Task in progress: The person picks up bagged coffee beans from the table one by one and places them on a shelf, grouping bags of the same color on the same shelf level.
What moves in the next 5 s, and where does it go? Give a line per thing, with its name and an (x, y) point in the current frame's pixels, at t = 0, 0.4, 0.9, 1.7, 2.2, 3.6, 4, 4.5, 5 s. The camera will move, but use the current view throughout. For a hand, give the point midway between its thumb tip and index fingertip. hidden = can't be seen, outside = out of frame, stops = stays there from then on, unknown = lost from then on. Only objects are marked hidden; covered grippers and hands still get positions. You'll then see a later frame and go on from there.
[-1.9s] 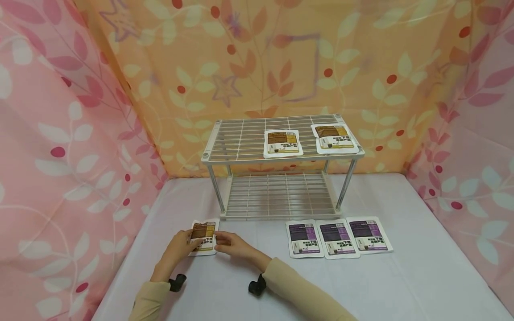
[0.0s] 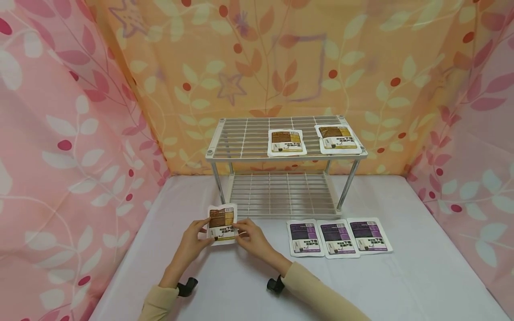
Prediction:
brown and yellow coffee bag: (222, 224) (228, 218) (235, 209) (240, 195) (240, 187) (237, 154) (236, 148) (236, 143) (237, 141)
left hand: (210, 229) (216, 224) (223, 217) (230, 207) (229, 201) (225, 174) (224, 165) (226, 158) (229, 156)
right hand: (233, 232) (239, 227) (245, 220) (251, 209) (251, 203) (245, 172) (242, 162) (243, 156) (242, 154)

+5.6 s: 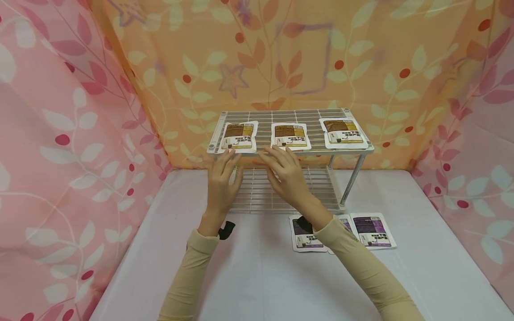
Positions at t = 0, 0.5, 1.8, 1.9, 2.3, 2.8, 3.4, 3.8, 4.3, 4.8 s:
purple coffee bag: (306, 235) (306, 235) (306, 235) (306, 235) (306, 235) (306, 235) (303, 233) (303, 232) (297, 231) (287, 224)
left hand: (239, 163) (250, 174) (286, 216) (287, 218) (291, 226) (295, 232) (296, 233) (297, 234) (291, 236) (280, 231)
right hand: (262, 161) (283, 173) (312, 202) (313, 204) (317, 215) (318, 224) (315, 227) (314, 230) (309, 232) (299, 229)

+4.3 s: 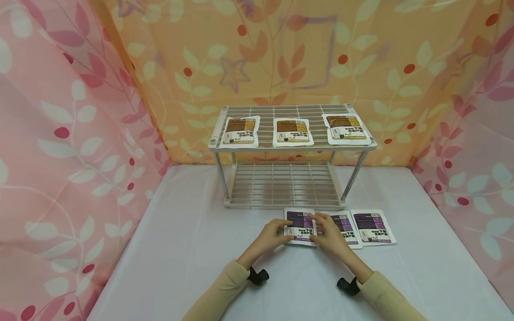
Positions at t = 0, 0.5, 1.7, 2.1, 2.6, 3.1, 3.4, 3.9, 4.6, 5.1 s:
purple coffee bag: (300, 227) (291, 220) (267, 207) (261, 203) (254, 196) (250, 193) (249, 191) stops
left hand: (292, 232) (281, 227) (257, 216) (251, 212) (245, 206) (241, 201) (240, 199) (240, 198) (248, 197) (264, 201)
right hand: (310, 228) (300, 225) (276, 217) (268, 213) (260, 207) (256, 203) (254, 202) (253, 200) (260, 198) (273, 199)

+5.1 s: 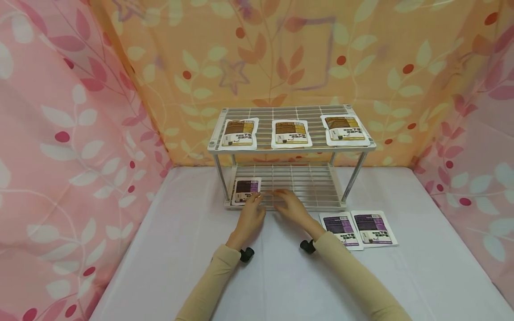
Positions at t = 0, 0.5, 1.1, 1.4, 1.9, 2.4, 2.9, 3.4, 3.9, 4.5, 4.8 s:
purple coffee bag: (341, 231) (341, 231) (341, 231) (341, 231) (341, 231) (341, 231) (341, 231) (336, 231) (329, 230) (318, 222) (311, 217)
left hand: (264, 202) (280, 208) (296, 218) (304, 222) (315, 227) (324, 232) (328, 234) (325, 233) (320, 233) (310, 229) (303, 228)
right hand: (273, 200) (288, 202) (306, 208) (316, 211) (334, 214) (351, 219) (350, 223) (344, 226) (337, 229) (327, 229) (320, 226)

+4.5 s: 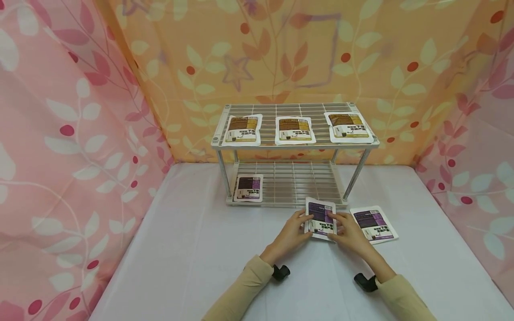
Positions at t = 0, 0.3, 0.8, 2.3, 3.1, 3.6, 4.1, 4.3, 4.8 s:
purple coffee bag: (320, 219) (313, 214) (303, 207) (286, 189) stops
left hand: (313, 226) (305, 225) (293, 219) (279, 201) (284, 198) (300, 203) (318, 214) (325, 217) (342, 224)
right hand: (329, 226) (322, 224) (311, 217) (291, 199) (296, 198) (310, 202) (327, 208) (334, 210) (351, 210)

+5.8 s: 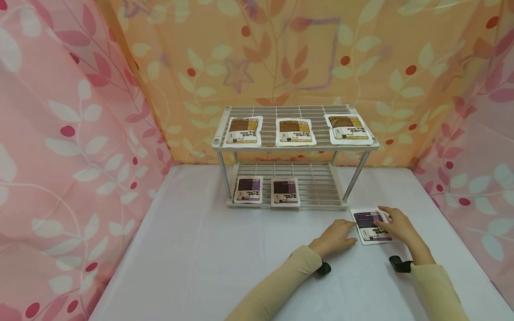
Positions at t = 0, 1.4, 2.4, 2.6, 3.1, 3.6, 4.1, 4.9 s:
purple coffee bag: (371, 226) (361, 228) (345, 220) (340, 218) (330, 214) (324, 205) (323, 195) (321, 190)
left hand: (357, 233) (354, 235) (337, 231) (332, 229) (321, 224) (315, 216) (314, 206) (318, 201)
right hand: (378, 217) (372, 229) (355, 228) (352, 227) (342, 222) (335, 213) (333, 205) (332, 199)

